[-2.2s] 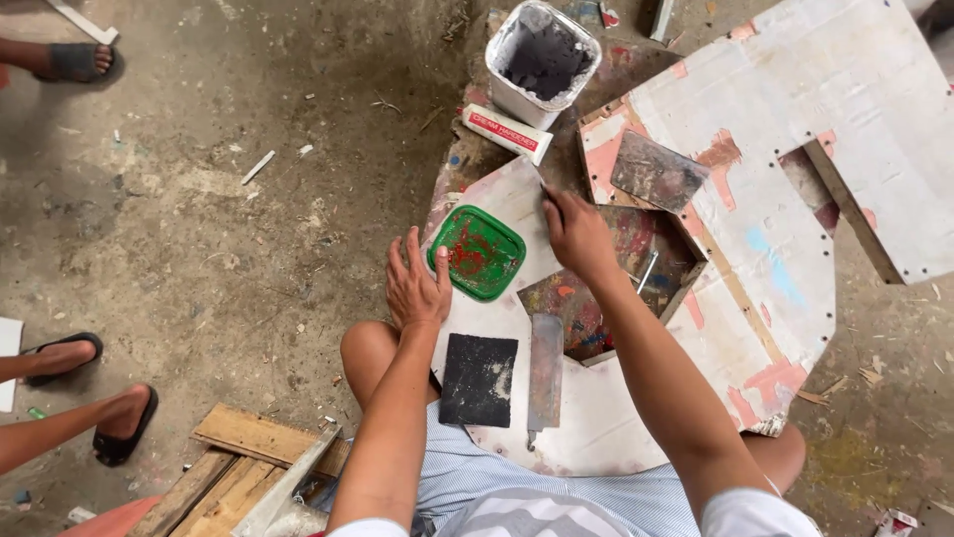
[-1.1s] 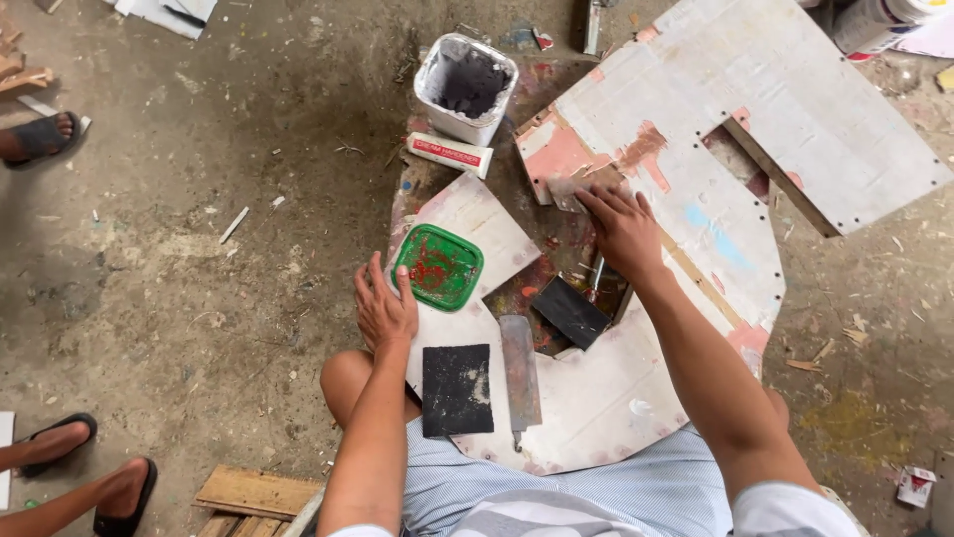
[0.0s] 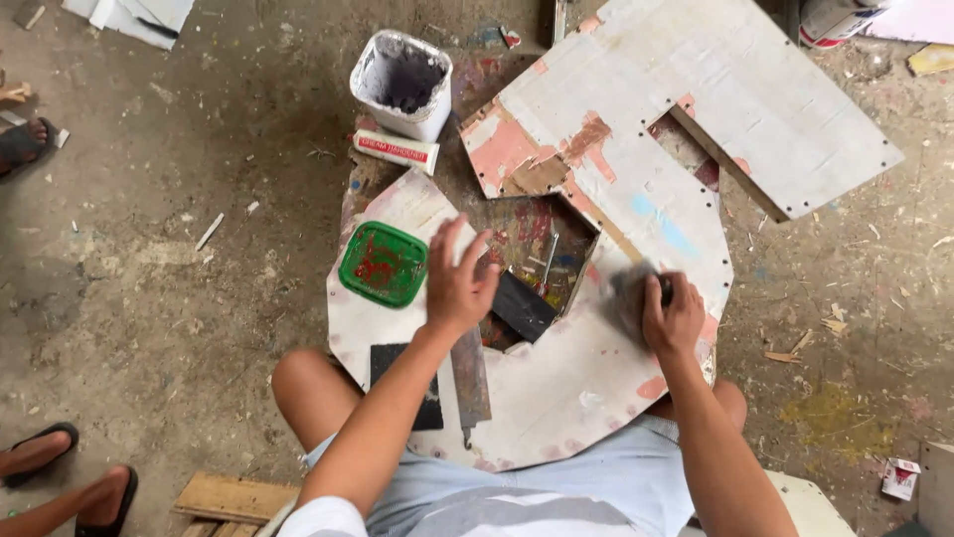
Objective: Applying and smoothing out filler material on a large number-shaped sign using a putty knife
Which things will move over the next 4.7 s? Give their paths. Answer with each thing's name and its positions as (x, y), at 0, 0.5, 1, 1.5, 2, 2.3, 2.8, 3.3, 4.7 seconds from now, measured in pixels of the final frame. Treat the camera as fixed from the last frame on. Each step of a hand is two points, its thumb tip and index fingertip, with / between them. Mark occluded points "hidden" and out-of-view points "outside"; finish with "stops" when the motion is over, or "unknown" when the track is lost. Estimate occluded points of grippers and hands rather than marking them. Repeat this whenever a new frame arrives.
stained metal scraper blade: (638, 298) (618, 307) stops
left hand: (485, 258)/(481, 230) (502, 176)/(493, 148) (583, 133)/(556, 101) (601, 157)/(595, 120) (603, 140)/(596, 141) (566, 178)/(569, 172) (581, 212)/(577, 207) (598, 230)/(597, 224) (523, 180)/(515, 158)
right hand: (649, 281)/(662, 282) (641, 287)/(650, 302) stops

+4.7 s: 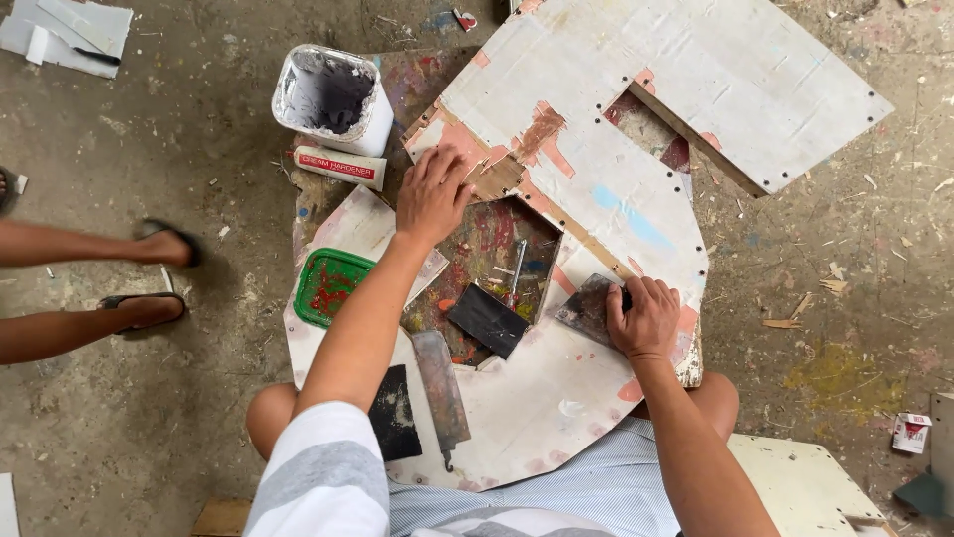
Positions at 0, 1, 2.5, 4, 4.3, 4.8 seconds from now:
stained metal scraper blade: (593, 309) (595, 309) (639, 295) (848, 312) (775, 329) (665, 346)
left hand: (472, 186)/(461, 164) (466, 209)/(453, 215) (455, 225)/(455, 194) stops
right hand: (611, 289)/(625, 300) (604, 289)/(626, 299) (664, 272)/(663, 293) (810, 317)/(833, 321) (780, 347)/(813, 329) (687, 352)/(700, 329)

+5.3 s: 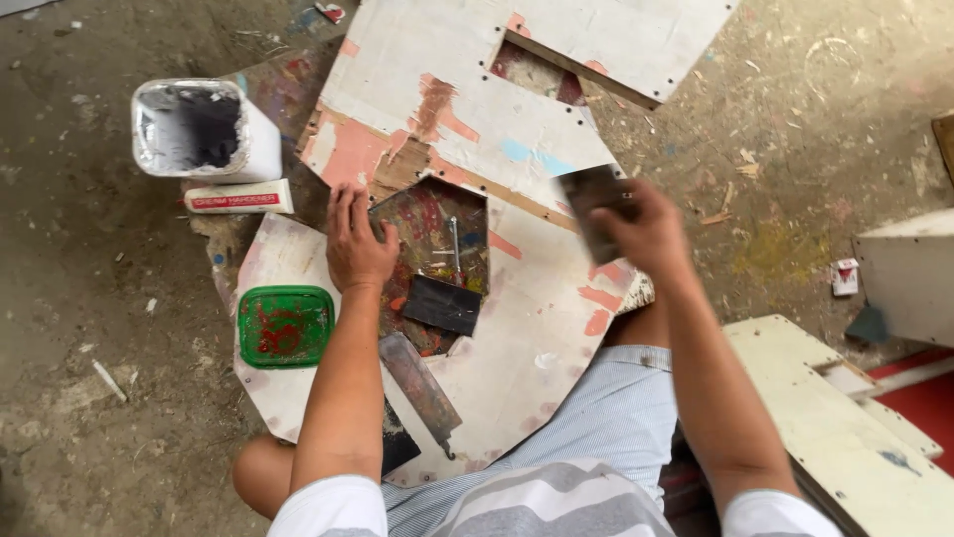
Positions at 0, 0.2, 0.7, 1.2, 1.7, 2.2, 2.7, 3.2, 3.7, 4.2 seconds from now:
stained metal scraper blade: (596, 210) (491, 205) (491, 125) (536, 19) outside outside outside (407, 29) (435, 32) (770, 207)
right hand: (609, 207)/(622, 187) (505, 203)/(509, 171) (502, 120)/(514, 90) (540, 25)/outside outside (389, 13)/(369, 4) outside outside outside (777, 165)/(775, 164)

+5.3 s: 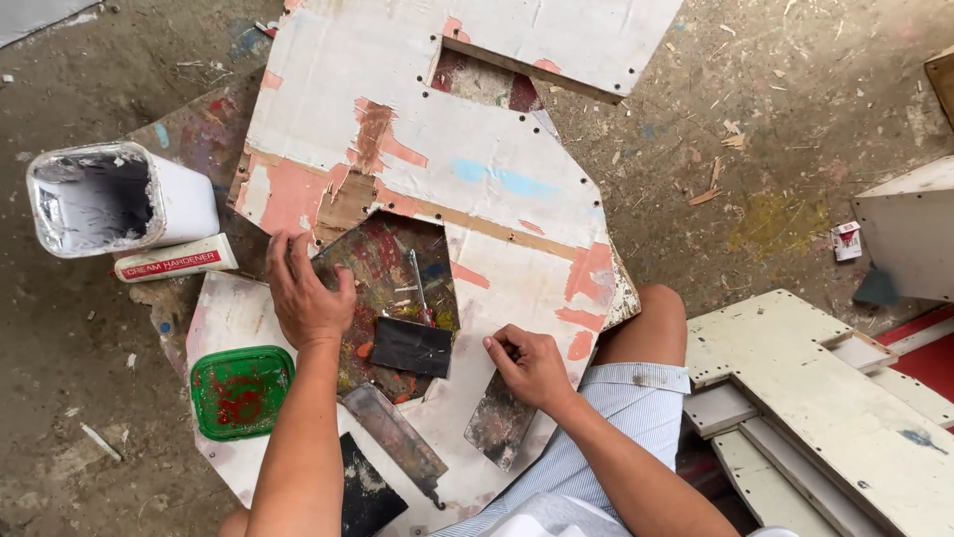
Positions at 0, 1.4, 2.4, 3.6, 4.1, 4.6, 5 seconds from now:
stained metal scraper blade: (501, 418) (662, 233) (666, 229) (636, 240) (657, 205) (652, 186) (658, 201)
right hand: (491, 339)/(493, 348) (661, 240)/(668, 235) (665, 235)/(668, 233) (599, 228)/(607, 204) (604, 221)/(611, 198) (602, 217)/(593, 192) (605, 222)/(604, 192)

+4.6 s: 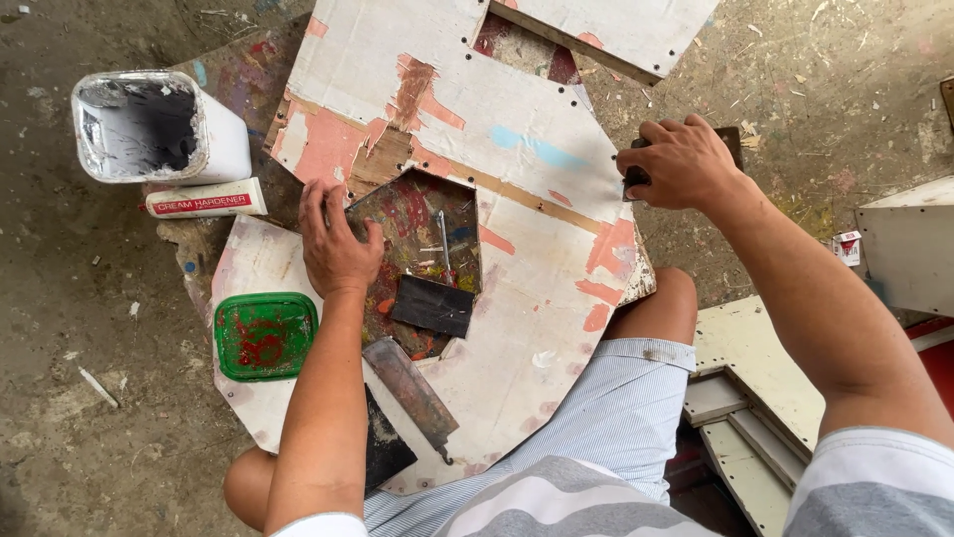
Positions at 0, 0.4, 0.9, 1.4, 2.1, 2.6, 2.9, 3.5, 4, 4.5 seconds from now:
stained metal scraper blade: (681, 164) (685, 180) (673, 219) (681, 167) (674, 183) (671, 223) (676, 187) (668, 231) (647, 262) (644, 253)
right hand: (629, 192)/(622, 167) (631, 197)/(632, 168) (634, 201)/(648, 187) (628, 194)/(629, 160) (628, 205)/(634, 170) (632, 210)/(649, 184) (636, 202)/(638, 166) (629, 220)/(645, 192) (637, 225)/(658, 212) (651, 218)/(665, 208)

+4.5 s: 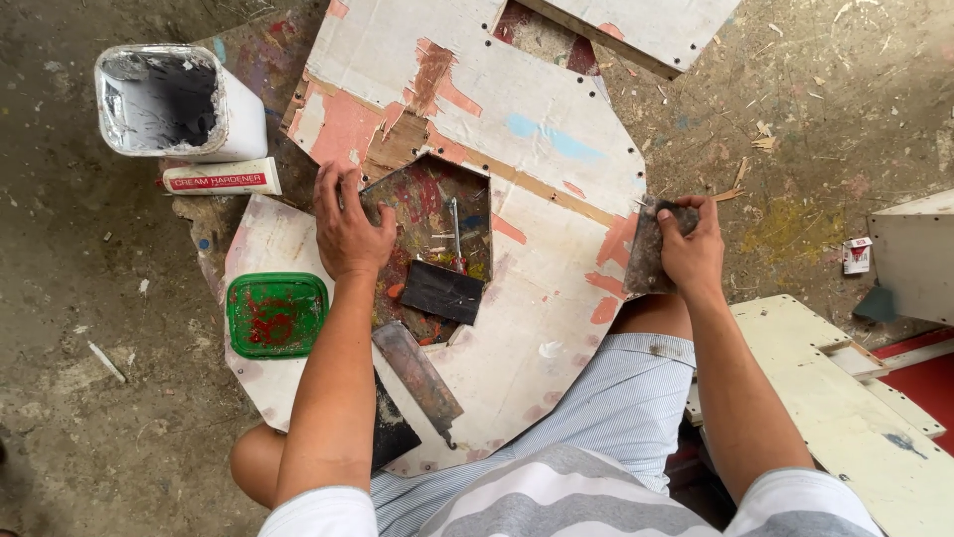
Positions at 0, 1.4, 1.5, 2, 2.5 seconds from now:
stained metal scraper blade: (657, 248) (658, 194) (658, 195) (658, 191) (669, 225)
right hand: (666, 212)/(681, 203) (637, 174)/(639, 153) (636, 171)/(637, 150) (640, 180)/(637, 156) (648, 197)/(658, 177)

